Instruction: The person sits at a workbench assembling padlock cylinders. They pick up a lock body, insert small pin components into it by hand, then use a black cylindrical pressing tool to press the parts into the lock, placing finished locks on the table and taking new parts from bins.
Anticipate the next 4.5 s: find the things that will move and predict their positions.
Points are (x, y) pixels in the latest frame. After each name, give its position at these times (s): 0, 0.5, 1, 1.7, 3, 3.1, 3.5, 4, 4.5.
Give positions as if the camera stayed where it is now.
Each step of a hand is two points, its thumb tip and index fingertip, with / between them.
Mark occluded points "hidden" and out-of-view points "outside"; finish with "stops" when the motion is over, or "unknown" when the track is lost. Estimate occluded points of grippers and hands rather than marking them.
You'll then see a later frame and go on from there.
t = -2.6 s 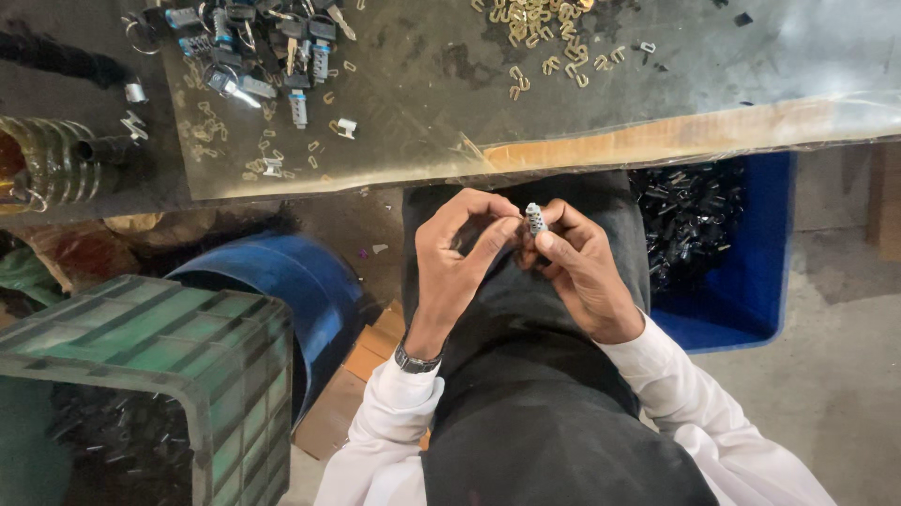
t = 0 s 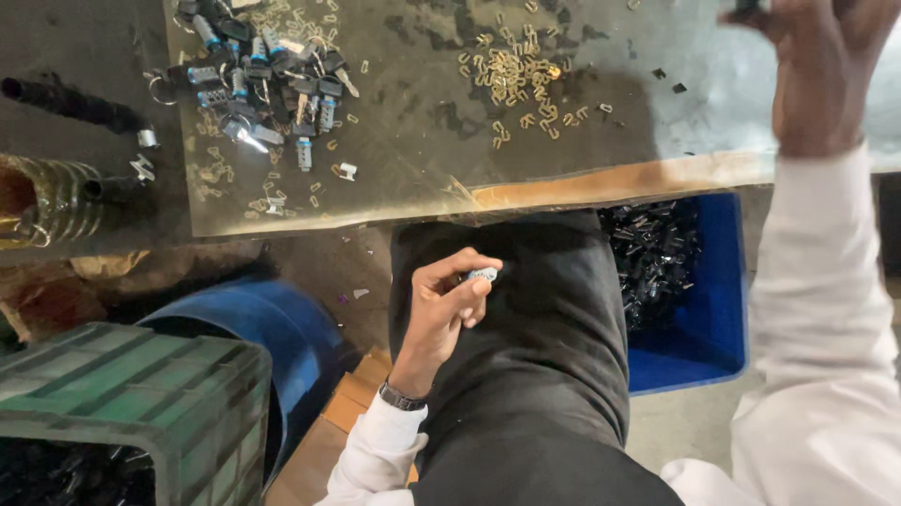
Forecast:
silver lock cylinder with key: (483, 274) (507, 282) (536, 291) hidden hidden hidden hidden hidden hidden
black cylindrical lock housing: (749, 11) (579, 272) (573, 281) (610, 296) hidden hidden hidden hidden hidden
left hand: (485, 282)/(497, 268) (494, 295)/(513, 288) (522, 297)/(527, 294) (587, 310)/(598, 286) (527, 217)/(501, 152) (519, 220)/(496, 169) (496, 242)/(490, 222) (523, 258)/(523, 246) (517, 263)/(518, 249)
right hand: outside (608, 248)/(591, 249) (588, 249)/(585, 259) (616, 267)/(614, 287) (545, 287)/(528, 262) (549, 291)/(535, 261) (538, 278)/(528, 249) (550, 282)/(532, 259) (553, 282)/(532, 269)

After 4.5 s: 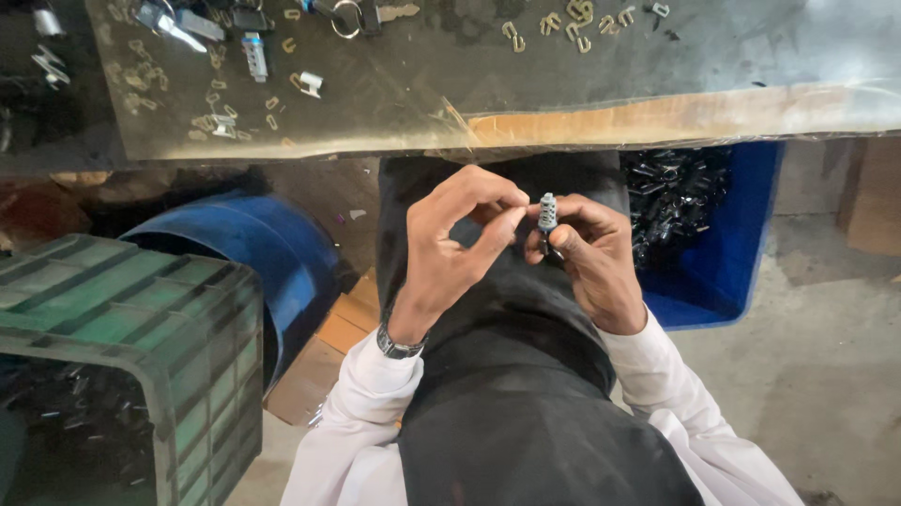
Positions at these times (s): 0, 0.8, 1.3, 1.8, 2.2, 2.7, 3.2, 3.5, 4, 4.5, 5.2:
silver lock cylinder with key: (548, 214) (541, 221) (540, 220) (543, 228) (511, 237) (488, 227) (444, 188) (495, 207) (524, 233) (542, 237) hidden
black cylindrical lock housing: hidden hidden hidden hidden hidden hidden outside (710, 160) (590, 218) (579, 236) hidden
left hand: (516, 210)/(518, 194) (526, 216)/(520, 206) (524, 219)/(522, 209) (527, 228)/(533, 200) (517, 251)/(514, 228) (498, 236)/(495, 216) (435, 199)/(462, 167) (472, 220)/(501, 187) (508, 239)/(516, 238) (519, 245)/(516, 233) (330, 76)/(319, 34)
right hand: (557, 234)/(535, 214) (549, 237)/(535, 228) (548, 237)/(536, 227) (544, 243)/(539, 236) (596, 218)/(601, 192) unknown

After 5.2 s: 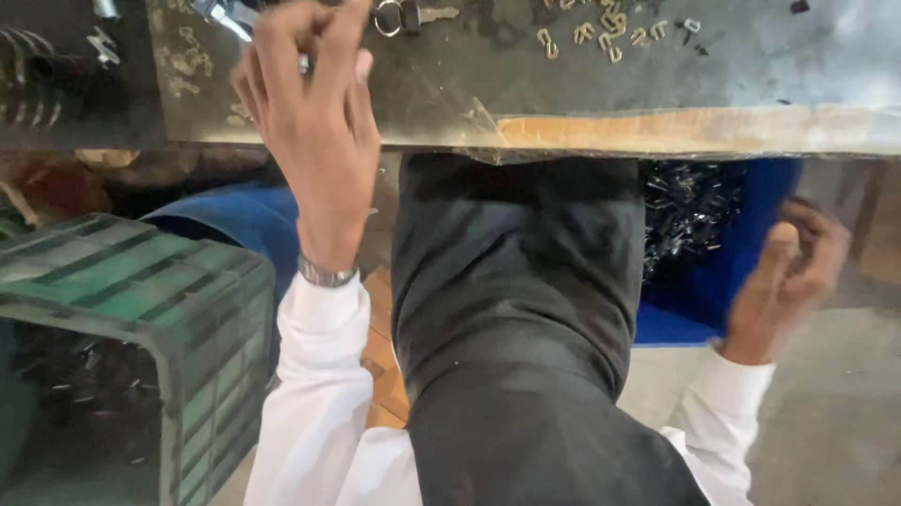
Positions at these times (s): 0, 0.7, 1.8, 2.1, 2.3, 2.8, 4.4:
silver lock cylinder with key ring: hidden (609, 237) (578, 219) (555, 212) (553, 214) (548, 218) (542, 224)
left hand: (370, 71)/(365, 31) (569, 148)/(566, 52) (532, 212)/(534, 199) (526, 214)/(528, 202) (526, 214)/(529, 195) (535, 216)/(529, 201) (526, 227)/(552, 191)
right hand: (771, 217)/(775, 212) (581, 230)/(555, 229) (594, 209)/(583, 210) (566, 219)/(558, 206) (565, 227)/(557, 216) (560, 230)/(558, 221) outside

